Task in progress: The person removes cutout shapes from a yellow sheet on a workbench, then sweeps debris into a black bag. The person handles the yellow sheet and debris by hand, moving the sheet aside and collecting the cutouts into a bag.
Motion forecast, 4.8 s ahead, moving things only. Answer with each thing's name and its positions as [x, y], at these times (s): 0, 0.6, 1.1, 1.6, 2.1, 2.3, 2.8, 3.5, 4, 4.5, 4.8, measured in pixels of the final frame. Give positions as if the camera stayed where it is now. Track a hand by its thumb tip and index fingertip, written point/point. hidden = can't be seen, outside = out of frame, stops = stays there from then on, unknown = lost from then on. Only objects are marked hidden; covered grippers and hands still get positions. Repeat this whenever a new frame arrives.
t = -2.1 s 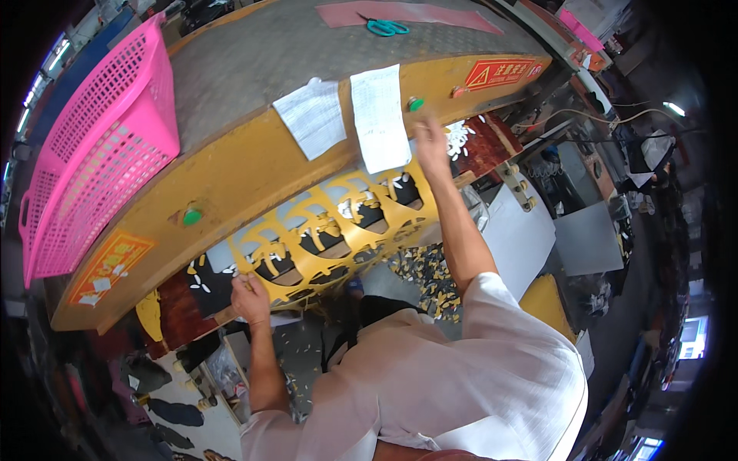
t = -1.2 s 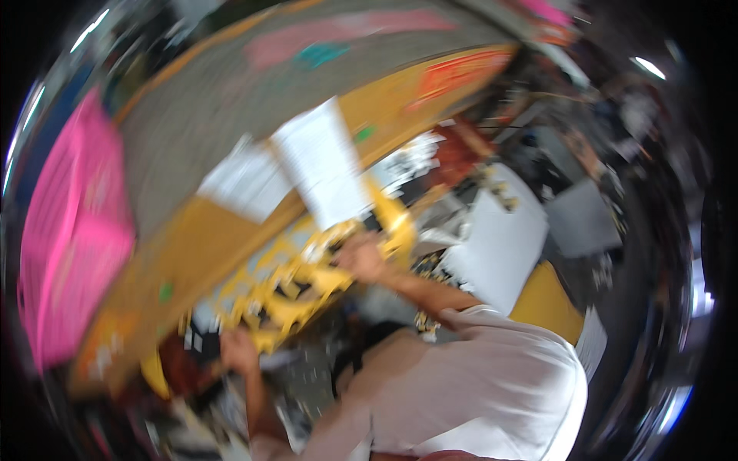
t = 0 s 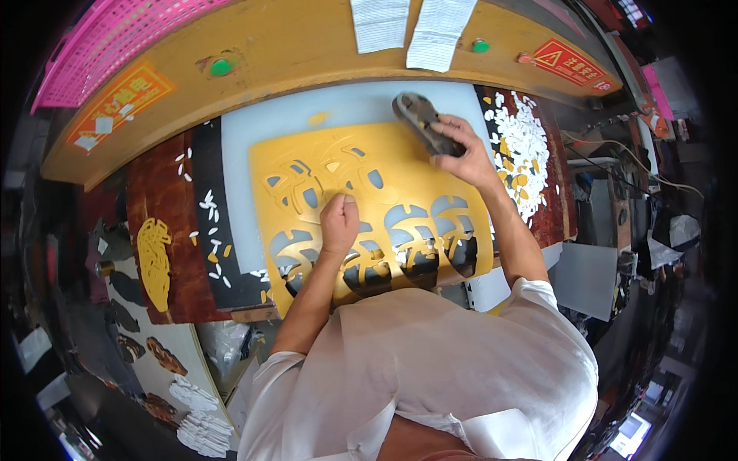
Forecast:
large yellow perforated sheet: [369, 210] [369, 210] [394, 225] [403, 236] [421, 249] [424, 235] [413, 229] [401, 203] [411, 184] [395, 165] [408, 195]
dark metal cutting die: [429, 127] [428, 136] [449, 147] [465, 156] [475, 163] [486, 156] [483, 157] hidden hidden hidden [446, 131]
left hand: [351, 198]/[350, 207] [366, 189]/[361, 198] [435, 221]/[425, 226] [451, 246]/[440, 252] [460, 281]/[451, 291] [458, 270]/[447, 281] [446, 261]/[435, 274] [428, 194]/[417, 200] [417, 175]/[406, 182] [431, 159]/[425, 162] [457, 172]/[450, 174]
right hand: [435, 161]/[434, 129] [430, 172]/[432, 150] [485, 194]/[485, 187] [466, 176]/[470, 163] [480, 192]/[476, 158] [495, 186]/[480, 151] [508, 172]/[504, 150] [502, 183]/[506, 173] [476, 174]/[479, 180] [476, 152]/[477, 140] [453, 160]/[447, 125]

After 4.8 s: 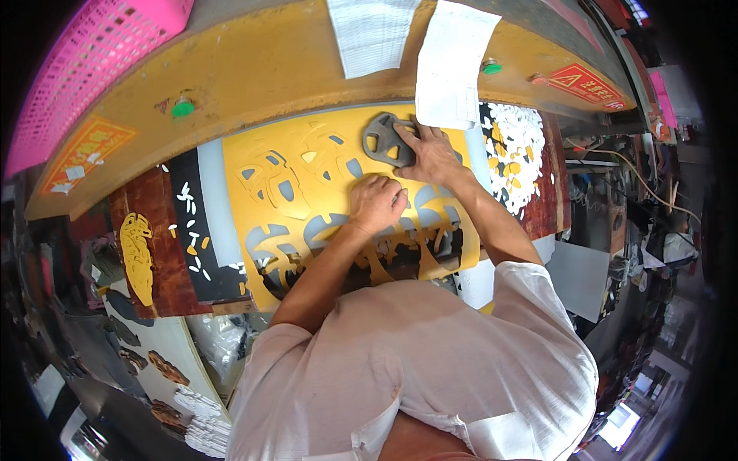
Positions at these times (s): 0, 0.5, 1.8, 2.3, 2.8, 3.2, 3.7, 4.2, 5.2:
large yellow perforated sheet: [344, 202] [344, 202] [344, 202] [346, 214] [347, 214] [344, 210] [346, 218] [348, 225] [324, 223]
dark metal cutting die: [392, 141] [520, 155] [505, 204] stops
yellow openwork cutout: hidden [439, 144] [296, 197] [323, 120] [351, 120] [353, 119] [350, 120] [354, 115] [368, 191]
left hand: [402, 192]/[393, 194] [400, 206]/[393, 211] [279, 194]/[283, 199] [340, 132]/[343, 130] [356, 129]/[356, 115] [355, 132]/[356, 119] [356, 128]/[356, 115] [357, 125]/[355, 114] [366, 214]/[360, 195]
right hand: [403, 171]/[399, 127] [515, 159]/[527, 126] [431, 159]/[427, 149] [365, 158]/[372, 167] [366, 161]/[375, 162] [366, 174]/[366, 162] [352, 161]/[358, 152] [362, 172]/[365, 170] [375, 199]/[375, 186]

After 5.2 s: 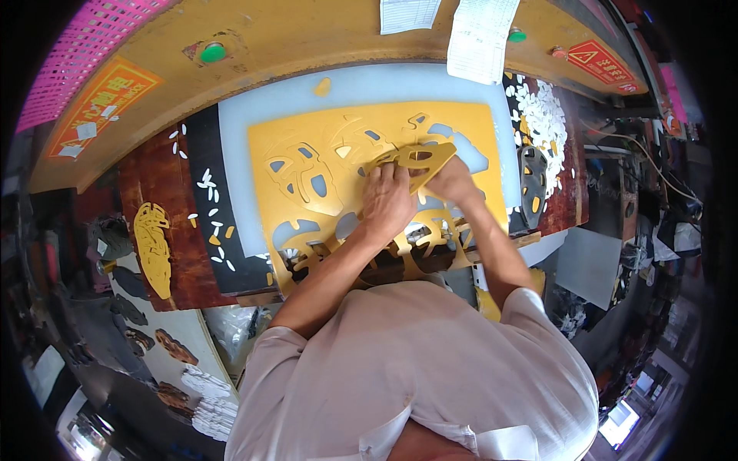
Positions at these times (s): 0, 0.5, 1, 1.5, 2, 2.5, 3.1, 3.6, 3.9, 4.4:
large yellow perforated sheet: [363, 194] [390, 205] [382, 196] [374, 206] [357, 207] [351, 201] [381, 193] stops
yellow openwork cutout: [412, 161] [384, 150] [227, 251] [333, 232] [259, 131] [269, 160] [291, 144] [335, 234] [358, 238] [369, 260]
yellow openwork cutout: [357, 148] [357, 148] [357, 148] [292, 193] [280, 191] [286, 153] [434, 158] [361, 264] [402, 292] [401, 286]
left hand: [407, 185]/[400, 166] [393, 144]/[395, 164] [238, 227]/[252, 238] [341, 230]/[358, 232] [286, 117]/[300, 121] [288, 127]/[300, 134] [319, 164]/[328, 158] [332, 207]/[334, 204] [348, 220]/[351, 221] [334, 244]/[347, 240]
right hand: [414, 171]/[413, 158] [411, 156]/[422, 164] [406, 159]/[412, 159] [314, 154]/[318, 159] [332, 137]/[324, 154] [370, 125]/[366, 130] [427, 167]/[418, 160] [360, 227]/[349, 209] [365, 224]/[354, 207] [422, 149]/[414, 143]

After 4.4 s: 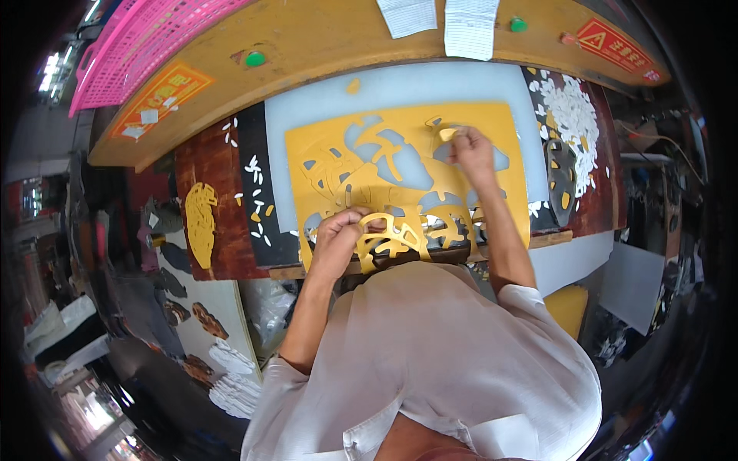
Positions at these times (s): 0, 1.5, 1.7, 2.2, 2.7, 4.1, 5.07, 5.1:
yellow openwork cutout: [389, 239] [311, 231] [309, 242] [299, 250] [176, 236] [189, 212] stops
yellow openwork cutout: [389, 236] [322, 231] [323, 243] [311, 250] [183, 233] [188, 213] stops
left hand: [357, 221]/[369, 219] [301, 192]/[317, 182] [294, 182]/[309, 172] [297, 200]/[313, 192] [188, 184]/[176, 185] [304, 155]/[310, 150] [312, 137]/[321, 143] [314, 142]/[321, 145]
right hand: [444, 140]/[438, 135] [397, 168]/[398, 165] [356, 218]/[345, 204] [353, 228]/[350, 226] [218, 240]/[223, 240] [422, 171]/[426, 146] [312, 184]/[312, 171] [314, 179]/[314, 165]

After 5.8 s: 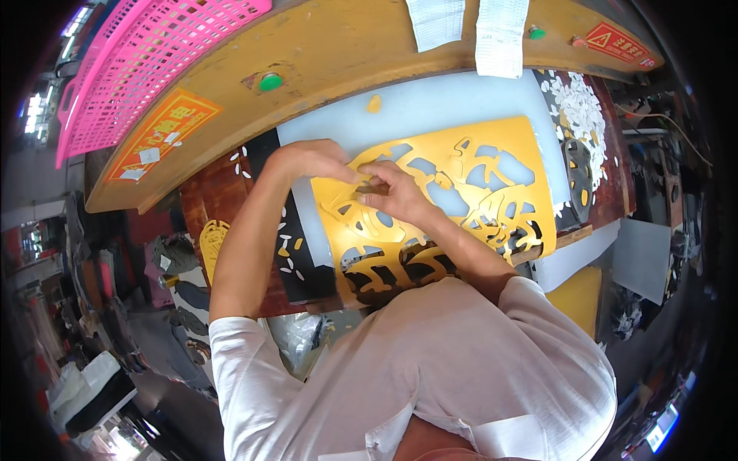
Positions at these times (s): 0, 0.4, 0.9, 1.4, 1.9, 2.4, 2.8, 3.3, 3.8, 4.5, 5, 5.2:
large yellow perforated sheet: [438, 205] [441, 206] [443, 208] [437, 216] [438, 217] [448, 216] [439, 216] [428, 213] [426, 216] [430, 215] [414, 218] [414, 218]
left hand: [349, 177]/[339, 176] [358, 153]/[361, 158] [365, 140]/[375, 143] [357, 157]/[370, 159] [373, 166]/[371, 167] [383, 155]/[368, 177] [364, 146]/[358, 170] [367, 148]/[361, 168] [363, 158]/[345, 173] [339, 136]/[340, 149] [343, 132]/[346, 158] [344, 129]/[345, 158]
right hand: [361, 192]/[362, 170] [370, 170]/[376, 144] [377, 158]/[375, 131] [384, 168]/[386, 136] [374, 177]/[383, 188] [379, 180]/[393, 192] [357, 187]/[369, 191] [368, 187]/[363, 184] [345, 209]/[348, 204] [364, 196]/[350, 184] [366, 163]/[364, 152] [348, 177]/[366, 174]

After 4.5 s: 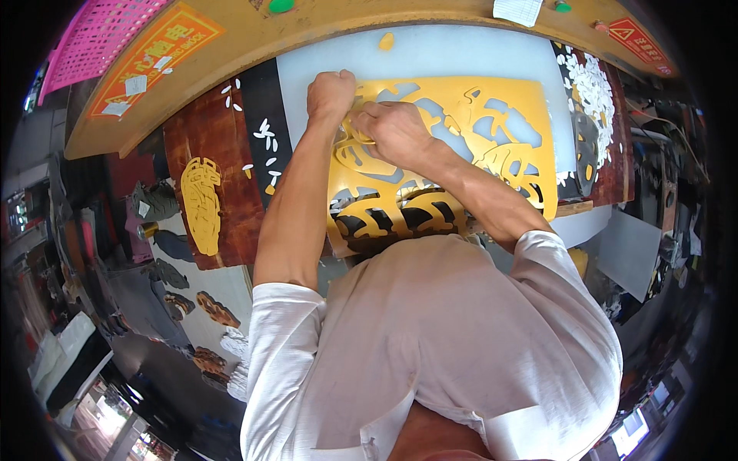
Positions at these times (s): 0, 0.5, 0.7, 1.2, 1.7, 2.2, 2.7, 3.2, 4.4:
large yellow perforated sheet: [444, 161] [433, 160] [433, 160] [426, 157] [439, 169] [446, 172] [434, 169] [442, 179] [436, 174]
left hand: [347, 74]/[345, 88] [355, 67]/[353, 96] [357, 63]/[352, 95] [363, 65]/[358, 87] [363, 83]/[361, 97] [355, 104]/[349, 109] [347, 109]/[348, 126] [352, 133]/[360, 137] [327, 141]/[326, 139]
right hand: [370, 136]/[357, 122] [381, 97]/[376, 89] [357, 111]/[376, 113] [359, 123]/[359, 122] [361, 123]/[369, 128] [364, 150]/[371, 146] [374, 131]/[366, 124] [359, 147]/[358, 111] [530, 111]/[537, 103]

